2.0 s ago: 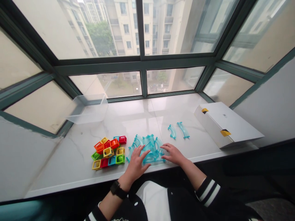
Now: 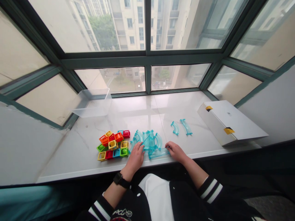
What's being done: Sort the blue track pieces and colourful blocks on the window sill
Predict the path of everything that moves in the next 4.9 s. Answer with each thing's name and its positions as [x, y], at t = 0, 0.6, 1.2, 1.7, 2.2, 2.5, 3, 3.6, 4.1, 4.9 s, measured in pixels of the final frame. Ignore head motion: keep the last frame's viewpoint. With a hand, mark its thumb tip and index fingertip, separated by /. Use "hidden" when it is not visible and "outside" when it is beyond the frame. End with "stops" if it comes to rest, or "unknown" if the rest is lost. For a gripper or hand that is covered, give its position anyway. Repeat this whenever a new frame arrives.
long wavy blue track piece: [159, 153] [166, 148] [156, 149] [155, 140] [156, 143] [156, 141] [157, 144] [160, 147] [189, 123] [187, 125]
left hand: [143, 151]/[146, 146] [144, 152]/[146, 145] [147, 146]/[149, 146] [145, 144]/[147, 142] [147, 145]/[150, 144] [146, 144]/[149, 143] [146, 146]/[148, 148] [148, 147]/[148, 140] [147, 150]/[148, 144] [146, 150]/[147, 145]
right hand: [168, 148]/[165, 149] [174, 143]/[173, 144] [164, 140]/[163, 141] [165, 138]/[164, 136] [166, 138]/[164, 138] [166, 138]/[165, 140] [168, 143]/[167, 143] [169, 158]/[166, 155] [189, 132]/[193, 130] [186, 129]/[191, 128]

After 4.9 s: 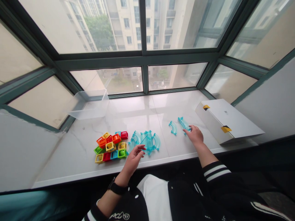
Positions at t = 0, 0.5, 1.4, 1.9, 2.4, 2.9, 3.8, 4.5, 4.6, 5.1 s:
left hand: [144, 151]/[145, 146] [144, 152]/[145, 147] [144, 151]/[145, 148] [144, 152]/[145, 148] [144, 152]/[145, 148] [144, 152]/[145, 148] [144, 151]/[144, 148] [137, 148]/[136, 144] [136, 149]/[137, 144] [139, 147]/[140, 147]
right hand: [184, 129]/[188, 127] [184, 129]/[189, 127] [188, 129]/[191, 126] [186, 132]/[190, 126] [185, 132]/[189, 127] [185, 133]/[190, 127] [184, 132]/[190, 126] [173, 143]/[172, 139] [164, 146]/[162, 142] [158, 156]/[151, 149]

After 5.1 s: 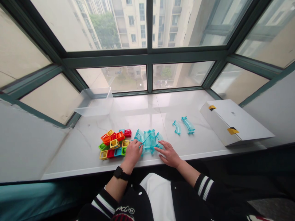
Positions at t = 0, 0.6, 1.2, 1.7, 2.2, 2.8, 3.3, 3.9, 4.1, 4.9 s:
straight blue track piece: [147, 141] [145, 139] [146, 143] [147, 145] [140, 138] [155, 137] [168, 131] [167, 129] stops
left hand: [143, 145]/[143, 145] [141, 143]/[142, 144] [141, 145]/[142, 144] [140, 146]/[142, 146] [139, 142]/[140, 141] [154, 148]/[152, 142] [160, 145]/[159, 137] [164, 143]/[163, 138] [167, 140]/[165, 135] [170, 136]/[167, 131]
right hand: [161, 155]/[154, 148] [160, 157]/[154, 149] [161, 157]/[154, 148] [161, 156]/[154, 148] [161, 157]/[155, 147] [156, 151]/[153, 144] [169, 142]/[166, 137] [171, 137]/[167, 133] [172, 139]/[169, 132] [170, 143]/[169, 134]

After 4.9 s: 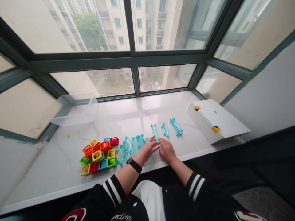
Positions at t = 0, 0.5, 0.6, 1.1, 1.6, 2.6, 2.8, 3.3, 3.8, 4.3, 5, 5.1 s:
curved blue track piece: [130, 168] [130, 168] [130, 168] [130, 168] [130, 168] [130, 168] [130, 168] [133, 168] [119, 155] [137, 137] [143, 139] [143, 139]
left hand: [158, 141]/[156, 135] [158, 142]/[155, 135] [158, 143]/[155, 135] [158, 144]/[155, 135] [158, 144]/[155, 135] [125, 163]/[124, 155] [129, 170]/[132, 164] [128, 171]/[131, 171] [121, 160]/[118, 159] [137, 147]/[134, 146] [142, 147]/[141, 145] [142, 146]/[141, 145]
right hand: [160, 147]/[159, 138] [160, 146]/[159, 138] [160, 146]/[159, 137] [160, 145]/[159, 137] [160, 146]/[159, 137] [154, 155]/[150, 151] [151, 158]/[144, 156] [149, 157]/[144, 157] [149, 155]/[145, 151] [143, 159]/[139, 145] [148, 151]/[144, 147] [148, 150]/[144, 147]

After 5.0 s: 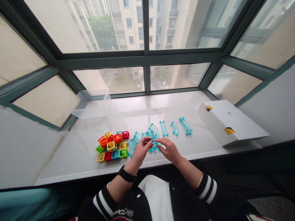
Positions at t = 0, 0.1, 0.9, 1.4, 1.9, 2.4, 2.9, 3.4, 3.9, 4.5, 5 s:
curved blue track piece: [155, 133] [155, 133] [172, 128] [175, 126] stops
left hand: [153, 141]/[151, 139] [153, 140]/[152, 140] [171, 142]/[170, 134] [177, 137]/[174, 129] [179, 137]/[174, 129] [178, 137]/[173, 130] [178, 137]/[173, 130] [177, 138]/[173, 130] [164, 133]/[164, 127] [135, 146]/[136, 140] [140, 149]/[142, 142]
right hand: [158, 145]/[154, 141] [158, 145]/[154, 141] [175, 138]/[171, 136] [179, 134]/[176, 132] [179, 134]/[175, 132] [178, 134]/[175, 132] [179, 134]/[175, 130] [179, 134]/[175, 131] [179, 137]/[178, 132] [164, 145]/[161, 143] [159, 150]/[158, 145]

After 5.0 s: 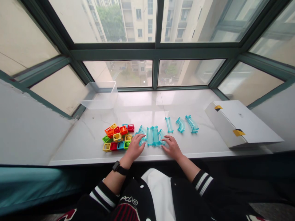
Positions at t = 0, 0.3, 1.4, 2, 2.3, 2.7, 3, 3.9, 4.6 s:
curved blue track piece: [162, 136] [162, 136] [161, 133] [159, 134] [160, 133] [164, 131] [169, 129] [183, 121] [182, 122]
left hand: [144, 142]/[146, 136] [155, 148]/[159, 139] [159, 143]/[159, 138] [158, 141]/[158, 140] [158, 141]/[159, 140] [159, 142]/[160, 138] [165, 142]/[167, 136] [181, 134]/[181, 125] [181, 135]/[180, 125]
right hand: [163, 145]/[162, 141] [163, 146]/[161, 143] [165, 144]/[162, 140] [163, 144]/[162, 138] [164, 145]/[159, 143] [168, 142]/[164, 141] [173, 140]/[170, 139] [186, 130]/[183, 128] [185, 130]/[182, 128]

